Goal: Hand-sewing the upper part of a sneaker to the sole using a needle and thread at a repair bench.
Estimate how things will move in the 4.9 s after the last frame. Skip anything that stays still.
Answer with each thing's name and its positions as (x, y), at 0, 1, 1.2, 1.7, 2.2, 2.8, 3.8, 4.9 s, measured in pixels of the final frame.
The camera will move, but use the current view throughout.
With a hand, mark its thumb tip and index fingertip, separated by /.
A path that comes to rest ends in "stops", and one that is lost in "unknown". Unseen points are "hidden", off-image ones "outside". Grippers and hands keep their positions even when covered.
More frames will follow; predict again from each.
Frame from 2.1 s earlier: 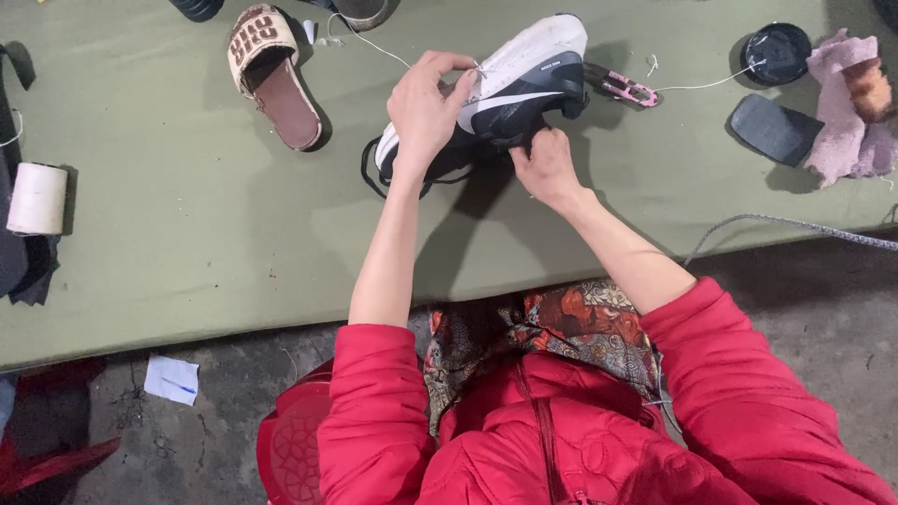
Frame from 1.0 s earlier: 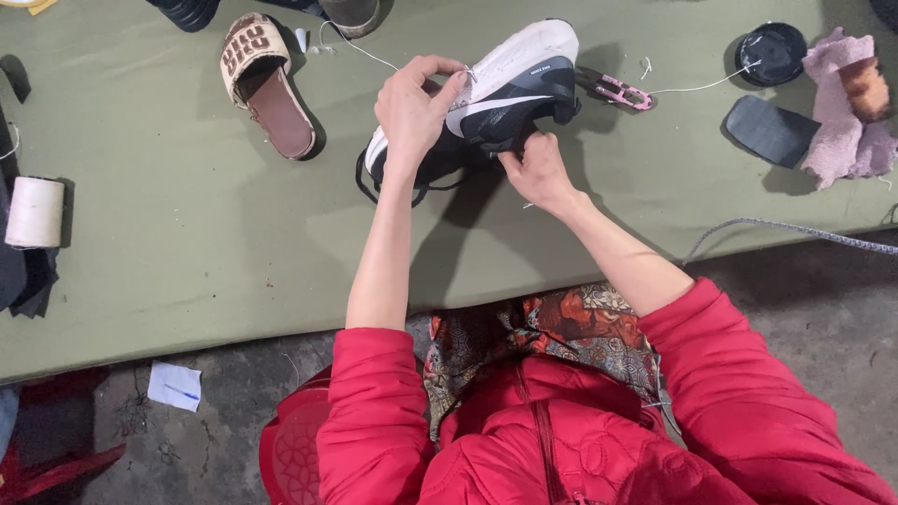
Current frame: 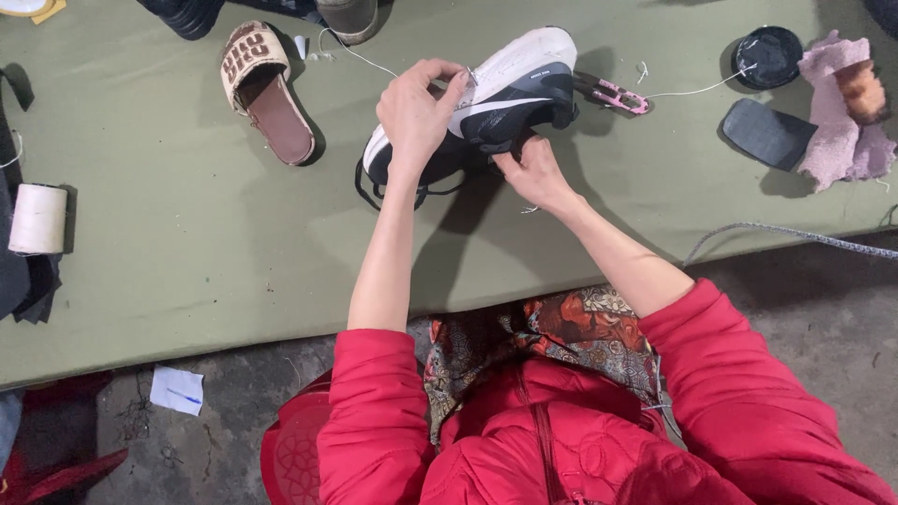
left hand: (462, 75)/(464, 80) (455, 72)/(447, 60) (456, 84)/(458, 74) (472, 89)/(458, 77) (517, 131)/(463, 89) (515, 114)/(469, 88) (506, 103)/(467, 70) (500, 93)/(466, 68)
right hand: (494, 148)/(531, 162) (496, 144)/(537, 157) (495, 143)/(536, 161) (505, 154)/(523, 164) (505, 151)/(522, 166) (505, 148)/(509, 153) (505, 146)/(514, 147) (506, 137)/(518, 152)

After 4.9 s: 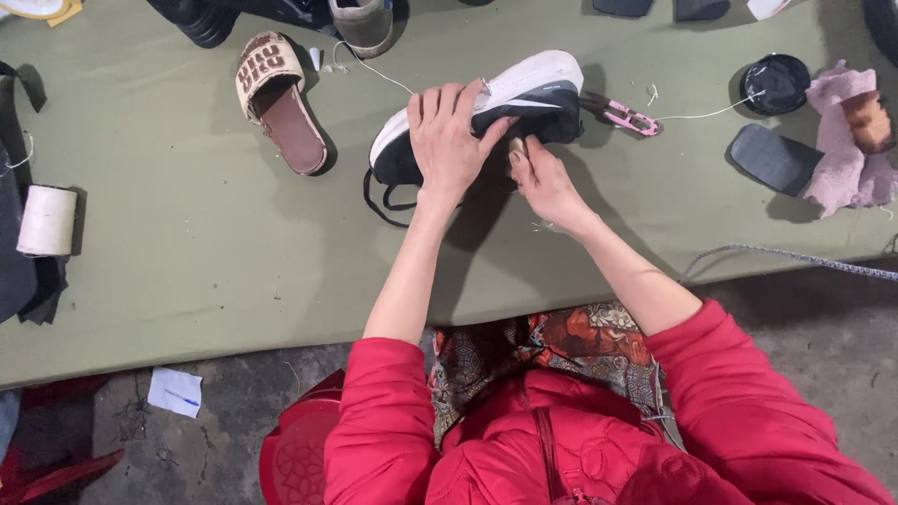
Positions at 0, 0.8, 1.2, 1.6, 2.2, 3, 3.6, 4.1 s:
left hand: (512, 111)/(479, 86) (507, 111)/(472, 86) (507, 112)/(470, 89) (507, 113)/(469, 91) (505, 113)/(468, 91) (503, 110)/(467, 90) (516, 127)/(469, 85) (471, 97)/(477, 80)
right hand: (515, 153)/(527, 168) (520, 161)/(530, 156) (518, 159)/(513, 167) (523, 163)/(533, 152) (522, 165)/(535, 149) (516, 161)/(510, 176) (521, 169)/(528, 174) (510, 171)/(517, 182)

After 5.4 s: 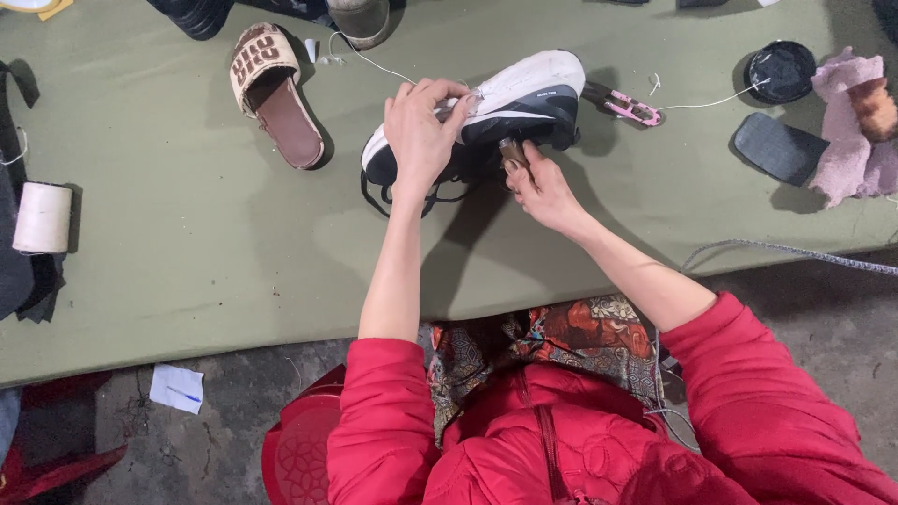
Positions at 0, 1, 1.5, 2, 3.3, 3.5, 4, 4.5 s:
left hand: (474, 94)/(469, 101) (464, 104)/(461, 108) (459, 96)/(456, 89) (472, 120)/(474, 104) (479, 118)/(484, 97) (478, 118)/(484, 94) (470, 123)/(481, 95) (480, 125)/(474, 96)
right hand: (512, 163)/(513, 172) (509, 163)/(499, 175) (508, 163)/(504, 175) (510, 162)/(500, 174) (525, 163)/(537, 156) (519, 170)/(517, 161) (524, 168)/(539, 166) (519, 165)/(531, 147)

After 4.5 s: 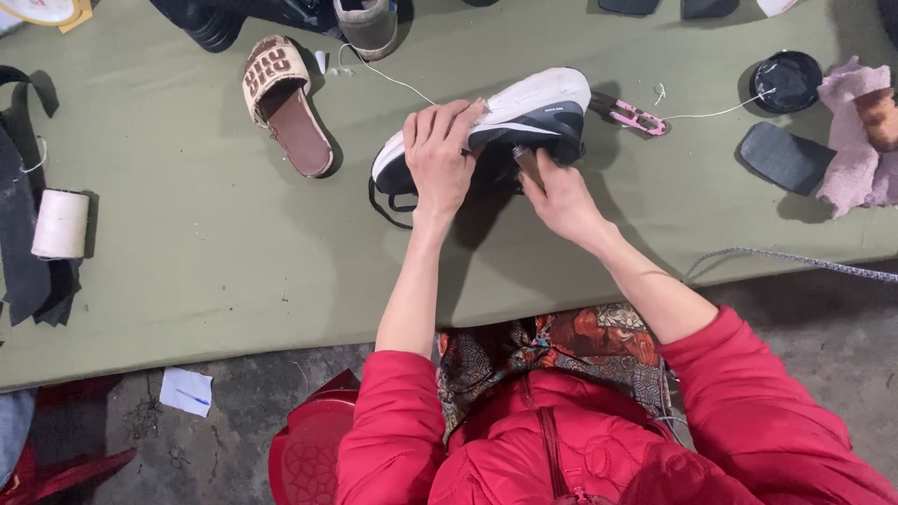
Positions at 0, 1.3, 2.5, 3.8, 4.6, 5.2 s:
black and white sneaker: (484, 135) (481, 128) (481, 125) (481, 125) (397, 77) (462, 117)
wooden-handled sewing awl: (525, 159) (498, 157) (502, 157) (512, 153) (502, 159) (569, 119)
white stitching thread: (403, 84) (403, 84) (403, 84) (403, 84) (440, 103) (494, 149)
left hand: (483, 135)/(478, 107) (476, 132)/(470, 110) (477, 130)/(475, 106) (474, 127)/(471, 102) (374, 102)/(358, 85) (428, 125)/(432, 107)
right hand: (523, 174)/(534, 156) (506, 168)/(518, 187) (509, 171)/(504, 177) (525, 165)/(527, 152) (520, 178)/(520, 182) (594, 122)/(597, 120)

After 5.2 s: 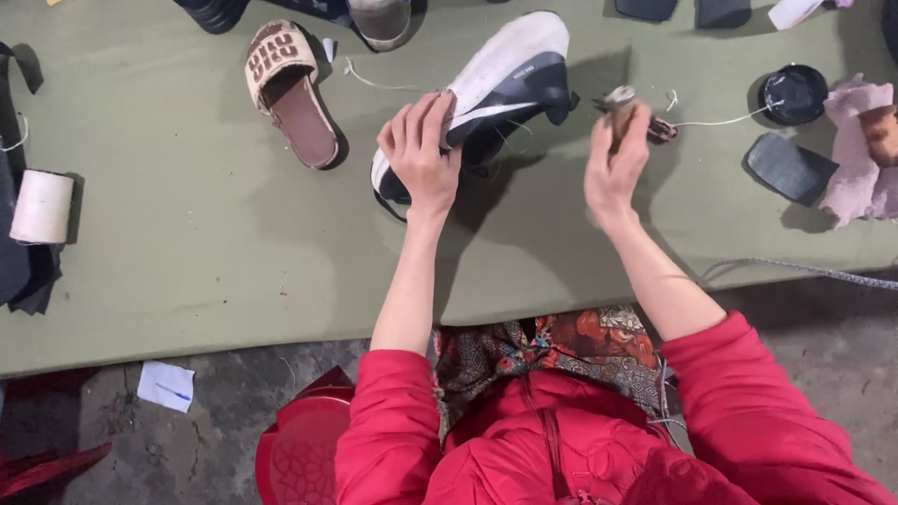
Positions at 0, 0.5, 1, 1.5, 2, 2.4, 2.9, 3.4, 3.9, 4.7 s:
wooden-handled sewing awl: (620, 109) (579, 106) stops
left hand: (441, 116)/(447, 97) (462, 126)/(451, 99) (473, 104)/(473, 69) (489, 89)/(479, 57) (465, 116)/(493, 62) (461, 77)/(465, 65) (477, 95)/(474, 61) (447, 110)/(466, 70) (444, 106)/(465, 74) (454, 104)/(461, 82)
right hand: (609, 120)/(611, 118) (550, 142)/(601, 83) (540, 131)/(539, 115) (531, 129)/(532, 121) (534, 126)/(533, 126) (538, 129)/(529, 119) (537, 134)/(532, 132) (536, 135)/(533, 134) (538, 123)/(518, 122) (528, 124)/(521, 136)

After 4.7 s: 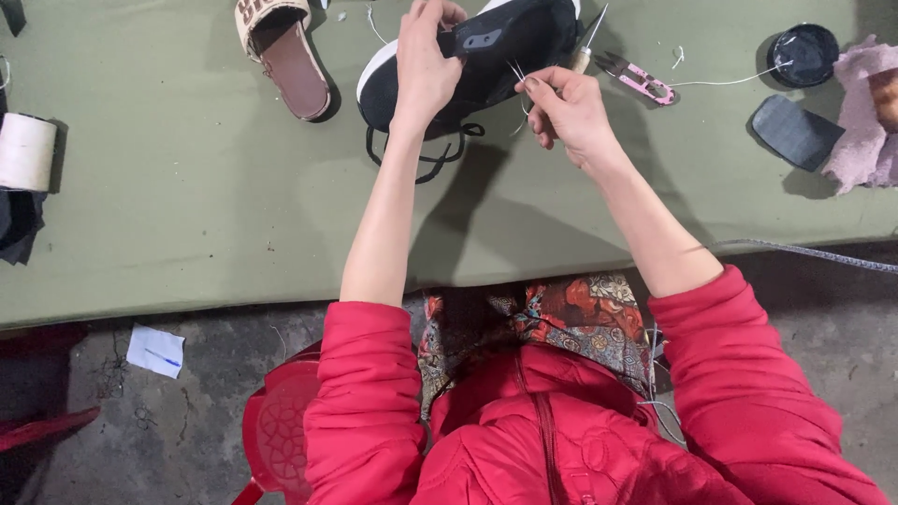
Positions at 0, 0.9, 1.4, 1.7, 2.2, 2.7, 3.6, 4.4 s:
left hand: (453, 57)/(461, 31) (452, 58)/(460, 34) (451, 60)/(458, 34) (452, 56)/(459, 33) (453, 55)/(455, 29) (453, 56)/(454, 28) (453, 46)/(440, 22) (454, 54)/(451, 19)
right hand: (529, 80)/(521, 93) (550, 53)/(540, 76) (530, 78)/(524, 84) (540, 67)/(529, 68) (527, 74)/(507, 72) (515, 83)/(506, 85) (521, 91)/(512, 94) (532, 72)/(523, 71)

